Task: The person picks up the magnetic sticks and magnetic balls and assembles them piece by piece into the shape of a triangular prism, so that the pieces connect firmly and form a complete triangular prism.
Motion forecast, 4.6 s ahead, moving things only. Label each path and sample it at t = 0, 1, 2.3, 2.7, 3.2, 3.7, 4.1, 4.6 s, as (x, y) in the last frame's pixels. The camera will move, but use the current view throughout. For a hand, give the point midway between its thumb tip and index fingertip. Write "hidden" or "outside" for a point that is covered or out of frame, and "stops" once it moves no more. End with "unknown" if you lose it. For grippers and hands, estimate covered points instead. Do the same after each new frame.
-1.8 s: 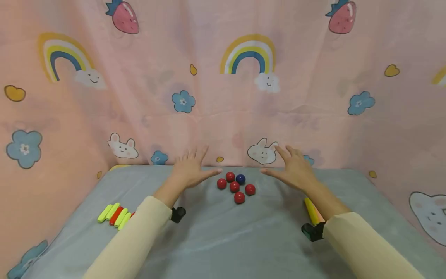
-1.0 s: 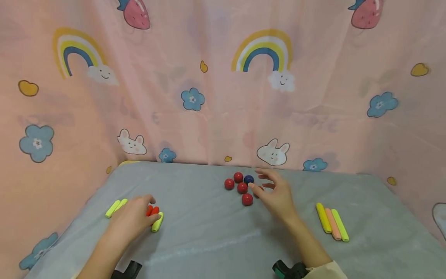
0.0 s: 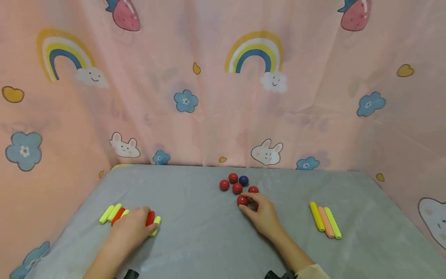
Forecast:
red magnetic ball: (242, 201) (242, 202) (244, 202) (250, 197) (252, 193) (251, 197) (251, 197) (253, 201)
short neon yellow magnetic stick: (155, 226) (161, 226) (198, 216) (238, 200) (239, 200) (239, 203) stops
left hand: (161, 222) (171, 230) (207, 219) (247, 201) stops
right hand: (246, 199) (248, 199) (248, 199) (254, 195) (258, 190) (256, 193) (255, 194) (253, 199)

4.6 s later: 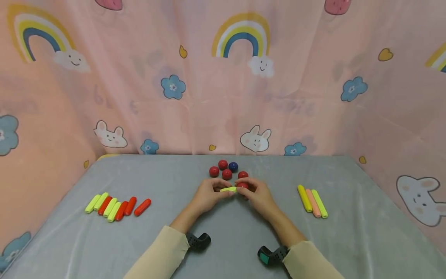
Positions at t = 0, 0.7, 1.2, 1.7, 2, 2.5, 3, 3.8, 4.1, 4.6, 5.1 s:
red magnetic ball: (242, 187) (243, 193) (244, 192) (248, 188) (249, 189) (250, 190) (250, 189) (248, 189) (247, 195) (248, 209) (251, 208)
red magnetic ball: (214, 172) (214, 172) (214, 172) (214, 172) (214, 172) (214, 172) (217, 179) (221, 182) (223, 183) (232, 182) (235, 180)
short neon yellow magnetic stick: (229, 190) (229, 193) (230, 193) (232, 188) (233, 186) (234, 186) (234, 186) (233, 186) (234, 189) (239, 193) (242, 194)
left hand: (238, 189) (238, 192) (232, 189) (214, 179) (213, 179) (225, 171) (224, 173) (228, 178) (230, 178) (236, 176) (207, 167)

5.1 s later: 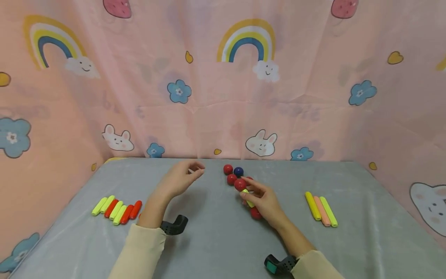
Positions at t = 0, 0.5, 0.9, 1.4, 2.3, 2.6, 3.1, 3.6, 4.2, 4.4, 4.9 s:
red magnetic ball: (256, 213) (255, 208) (260, 199) (263, 197) (263, 197) (262, 197) (252, 202) (251, 207) (252, 208) (251, 208) (241, 200)
red magnetic ball: (240, 184) (249, 178) (262, 170) (265, 166) (263, 166) (260, 166) (251, 172) (246, 178) (245, 180) (247, 180) (257, 177)
short neon yellow magnetic stick: (247, 198) (252, 193) (260, 185) (264, 183) (263, 182) (261, 183) (252, 188) (249, 194) (249, 195) (249, 196) (249, 189)
short red magnetic stick: (147, 212) (147, 212) (147, 212) (152, 208) (176, 188) (197, 192) (227, 189) (232, 186) (235, 187) (236, 187) (242, 175)
left hand: (212, 171) (167, 196) (159, 207) (164, 204) (188, 183) (208, 190) (236, 189) (242, 187) (243, 188) (244, 187) (247, 195)
right hand: (247, 186) (255, 177) (267, 169) (270, 166) (268, 166) (266, 167) (257, 172) (252, 178) (251, 179) (251, 179) (260, 176)

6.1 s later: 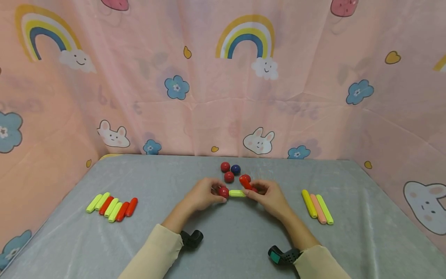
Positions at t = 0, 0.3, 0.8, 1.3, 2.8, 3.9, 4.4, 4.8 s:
red magnetic ball: (229, 177) (229, 177) (229, 177) (229, 177) (243, 174) stops
short red magnetic stick: (132, 206) (132, 206) (132, 206) (132, 206) (132, 206) (133, 204) (140, 196) (179, 181)
left hand: (233, 194) (233, 194) (230, 185) (235, 176) (244, 174) (141, 201) (149, 199) (188, 183)

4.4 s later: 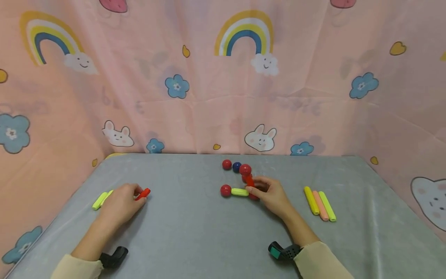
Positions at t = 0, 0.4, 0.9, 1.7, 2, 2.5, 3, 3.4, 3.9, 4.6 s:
red magnetic ball: (226, 191) (226, 191) (226, 191) (226, 191) (226, 191) (227, 193) (227, 194) (227, 195) (223, 199) (222, 201)
red magnetic ball: (245, 170) (246, 170) (245, 171) (246, 171) (246, 171) (244, 172) (241, 173) (241, 171) (237, 176) (236, 179)
short red magnetic stick: (249, 182) (250, 182) (250, 182) (250, 182) (250, 183) (249, 183) (248, 183) (248, 183) (243, 186) (243, 190)
short red magnetic stick: (143, 195) (180, 179) (224, 174) (231, 180) (231, 181) (232, 181) (233, 182) (233, 182) (231, 186) (231, 189)
left hand: (152, 197) (189, 181) (233, 176) (239, 181) (239, 182) (241, 183) (241, 183) (240, 184) (238, 185) (237, 191)

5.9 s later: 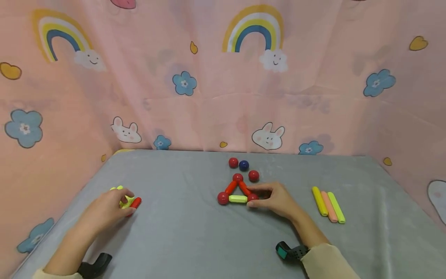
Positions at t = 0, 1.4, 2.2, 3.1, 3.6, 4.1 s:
short red magnetic stick: (135, 205) (206, 183) (220, 181) stops
left hand: (143, 203) (215, 184) (229, 181) stops
right hand: (253, 196) (254, 198) (255, 195) (259, 189) (263, 173) (260, 172)

